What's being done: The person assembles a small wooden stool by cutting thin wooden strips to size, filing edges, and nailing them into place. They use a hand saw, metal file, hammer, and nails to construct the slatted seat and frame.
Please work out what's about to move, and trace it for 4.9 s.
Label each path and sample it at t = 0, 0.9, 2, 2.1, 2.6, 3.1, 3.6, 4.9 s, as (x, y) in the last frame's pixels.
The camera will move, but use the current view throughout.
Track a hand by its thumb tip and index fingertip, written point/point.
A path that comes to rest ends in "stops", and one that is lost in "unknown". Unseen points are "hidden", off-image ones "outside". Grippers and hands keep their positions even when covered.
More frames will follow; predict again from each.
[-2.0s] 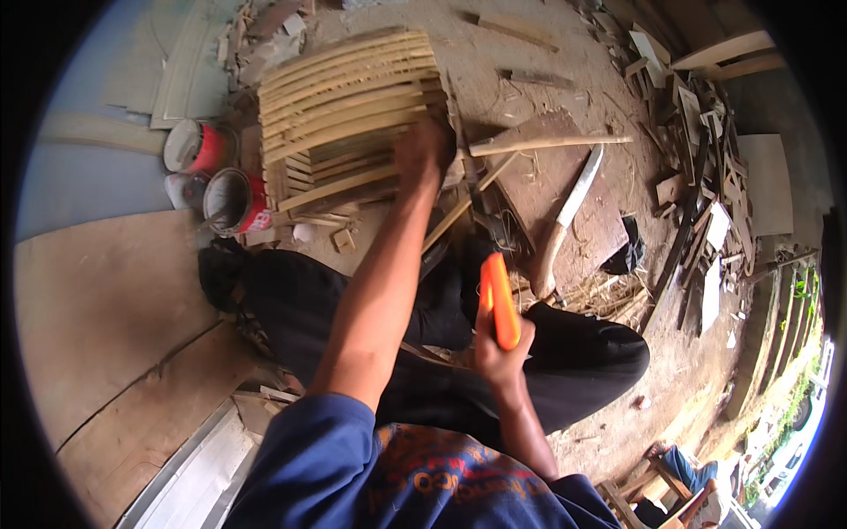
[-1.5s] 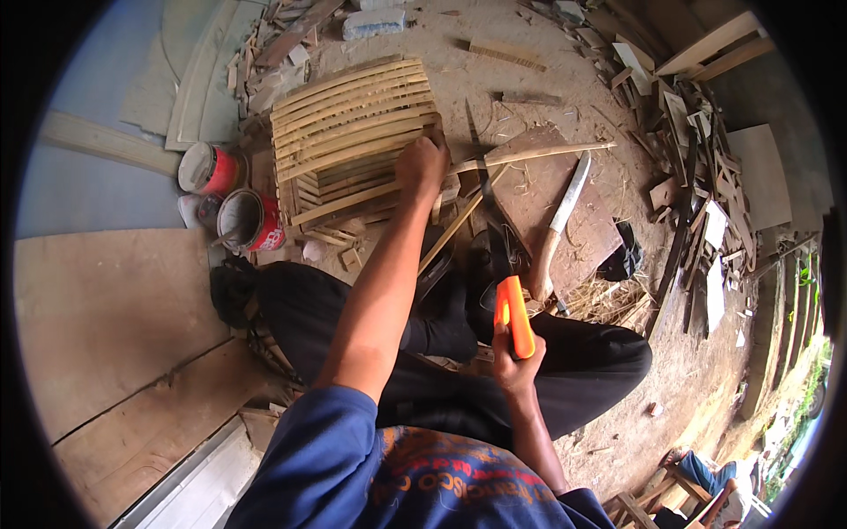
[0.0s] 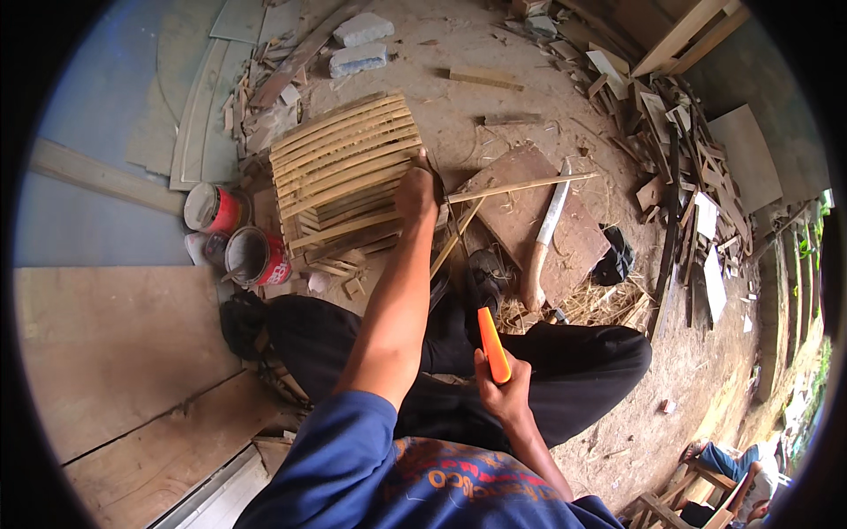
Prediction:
hand saw with orange handle: (478, 294) (483, 280) (473, 245) (469, 239) (488, 270) (496, 288) (486, 258) (474, 297)
left hand: (422, 150)/(423, 179) (419, 148)/(424, 182) (418, 148)/(427, 179) (418, 148)/(427, 180) (417, 148)/(420, 178) (420, 141)/(441, 182) (421, 145)/(423, 175) (418, 151)/(418, 184)
right hand: (478, 354)/(485, 368) (488, 346)/(491, 355) (475, 313)/(476, 317) (472, 306)/(475, 311) (492, 330)/(495, 346) (496, 349)/(502, 367) (490, 317)/(497, 333) (471, 357)/(476, 371)

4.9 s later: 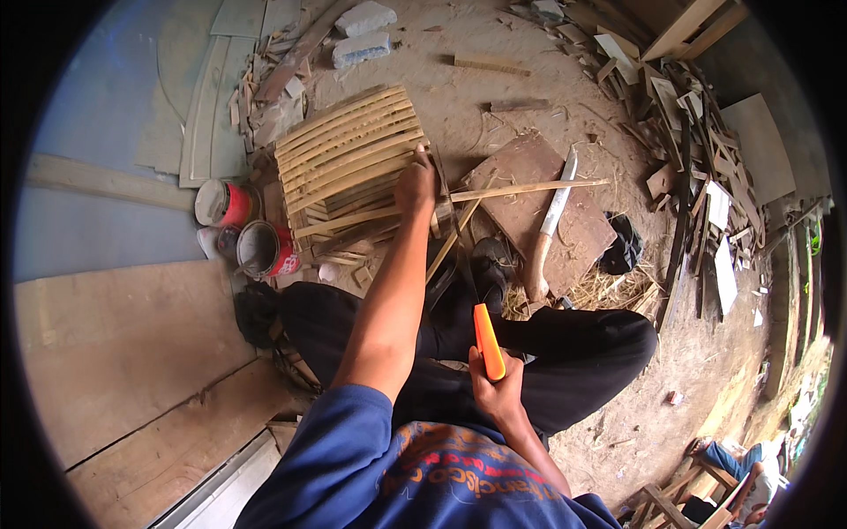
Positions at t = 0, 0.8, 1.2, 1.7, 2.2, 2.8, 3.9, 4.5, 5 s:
hand saw with orange handle: (475, 294) (479, 296) (478, 293) (479, 296) (483, 304) (484, 294) (480, 295) (478, 285) (478, 274)
left hand: (421, 147)/(423, 179) (421, 152)/(424, 180) (424, 150)/(427, 177) (429, 149)/(426, 179) (448, 211)/(424, 200) (448, 224)/(425, 222) stops
right hand: (471, 353)/(477, 367) (474, 353)/(481, 371) (470, 359)/(476, 373) (475, 359)/(482, 373) (479, 368)/(484, 381) (489, 346)/(491, 364) (483, 343)/(486, 359) (480, 334)/(483, 350) (481, 321)/(487, 340)

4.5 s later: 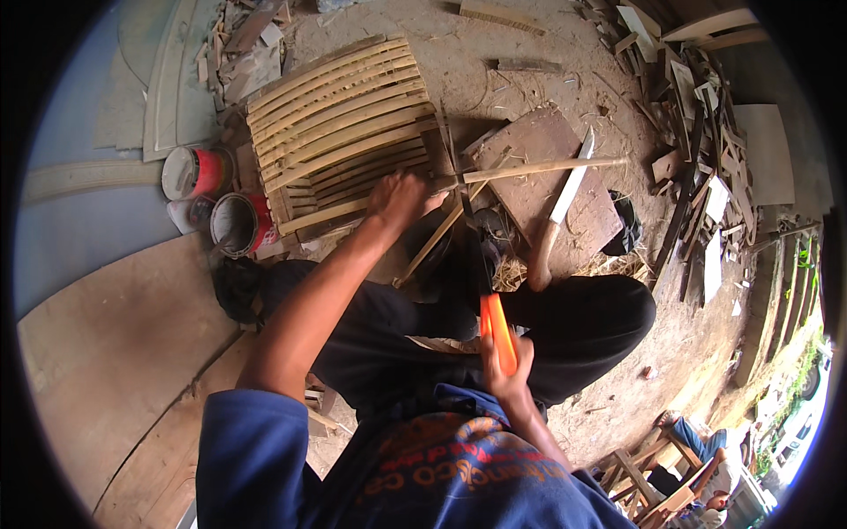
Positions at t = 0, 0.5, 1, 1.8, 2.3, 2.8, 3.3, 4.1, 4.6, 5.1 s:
hand saw with orange handle: (484, 279) (485, 268) (479, 228) (482, 238) (494, 271) (493, 293) (492, 320) (480, 259) (487, 258) (471, 269)
left hand: (444, 197)/(416, 195) (443, 195)/(417, 190) (435, 178)/(420, 174) (427, 177)/(422, 186) (426, 176)/(421, 184) (423, 174)/(419, 186) (424, 170)/(418, 184) (432, 166)/(425, 184) (438, 160)/(416, 178) (432, 141)/(424, 161)
right hand: (485, 334)/(486, 347) (487, 321)/(490, 338) (478, 273)/(478, 292) (485, 286)/(486, 303) (497, 327)/(495, 334) (495, 356)/(497, 365) (494, 379)/(500, 390) (472, 307)/(479, 323) (494, 310)/(491, 323) (463, 320)/(469, 332)

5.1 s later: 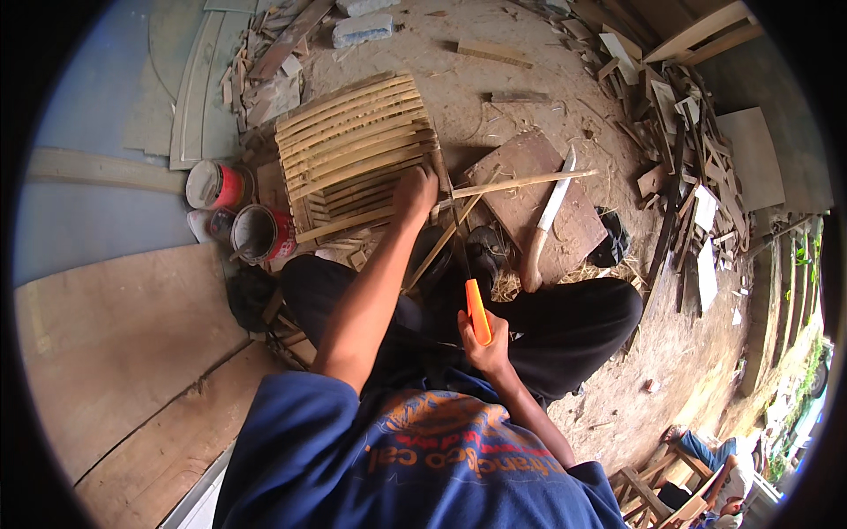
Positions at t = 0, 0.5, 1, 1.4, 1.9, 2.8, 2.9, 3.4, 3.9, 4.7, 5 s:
hand saw with orange handle: (467, 271) (476, 261) (472, 257) (477, 274) (487, 288) (462, 289) (456, 287) (450, 307) (439, 268) (472, 256) (472, 262)
long thin bamboo strip: (447, 194) (451, 192) (446, 192) (447, 190) (451, 184) (397, 204) (396, 203) (399, 207) (398, 208) (442, 195) (441, 195)
left hand: (432, 164)/(425, 183) (428, 146)/(429, 175) (428, 142)/(431, 171) (426, 141)/(427, 170) (420, 138)/(424, 174) (369, 216)/(362, 207) (386, 214)/(372, 198) (397, 215)/(381, 191) (415, 219)/(399, 190) (455, 216)/(427, 206) (443, 206)/(431, 204)
right hand: (461, 317)/(467, 329) (470, 308)/(477, 322) (470, 304)/(473, 317) (478, 321)/(483, 336) (487, 330)/(492, 342) (469, 337)/(479, 347) (465, 335)/(475, 347) (461, 350)/(471, 361) (449, 312)/(462, 326) (472, 298)/(481, 312) (472, 303)/(480, 315)

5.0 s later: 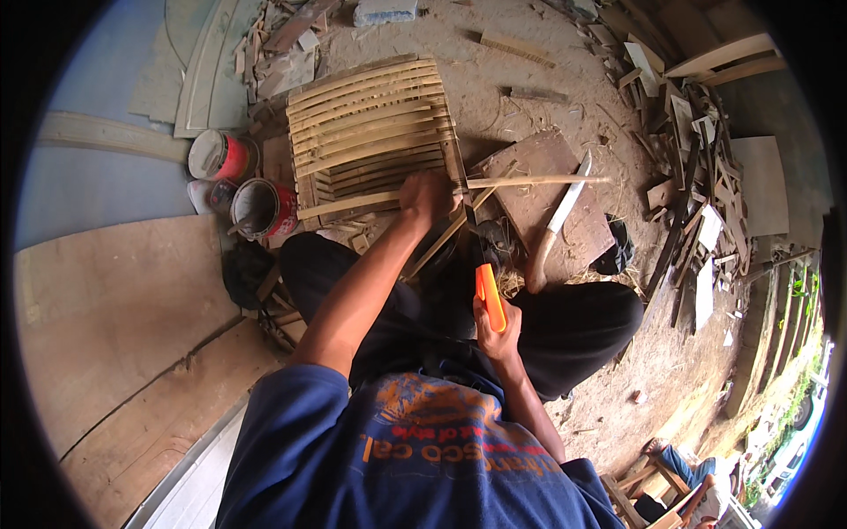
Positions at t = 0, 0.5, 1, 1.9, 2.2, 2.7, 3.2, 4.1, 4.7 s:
hand saw with orange handle: (480, 257) (480, 279) (575, 222) (556, 170) stops
long thin bamboo strip: (453, 185) (454, 186) (428, 182) (459, 179) (487, 191) (536, 235) (531, 258) stops
machete with wooden handle: (557, 220) (557, 220) (557, 220) (557, 220) (563, 213) (567, 287) (543, 269) (540, 265) (538, 265)
left hand: (454, 196)/(441, 193) (457, 197)/(438, 194) (436, 183)/(431, 175) (431, 204)/(424, 195) (446, 220)/(445, 218) (513, 239)/(517, 231) (528, 259)/(525, 253) stops
right hand: (476, 299)/(482, 312) (478, 327)/(481, 336) (547, 246)/(545, 251) (498, 194)/(525, 179) (528, 226)/(559, 219) (541, 297)/(546, 301) (514, 310)/(530, 302) stops

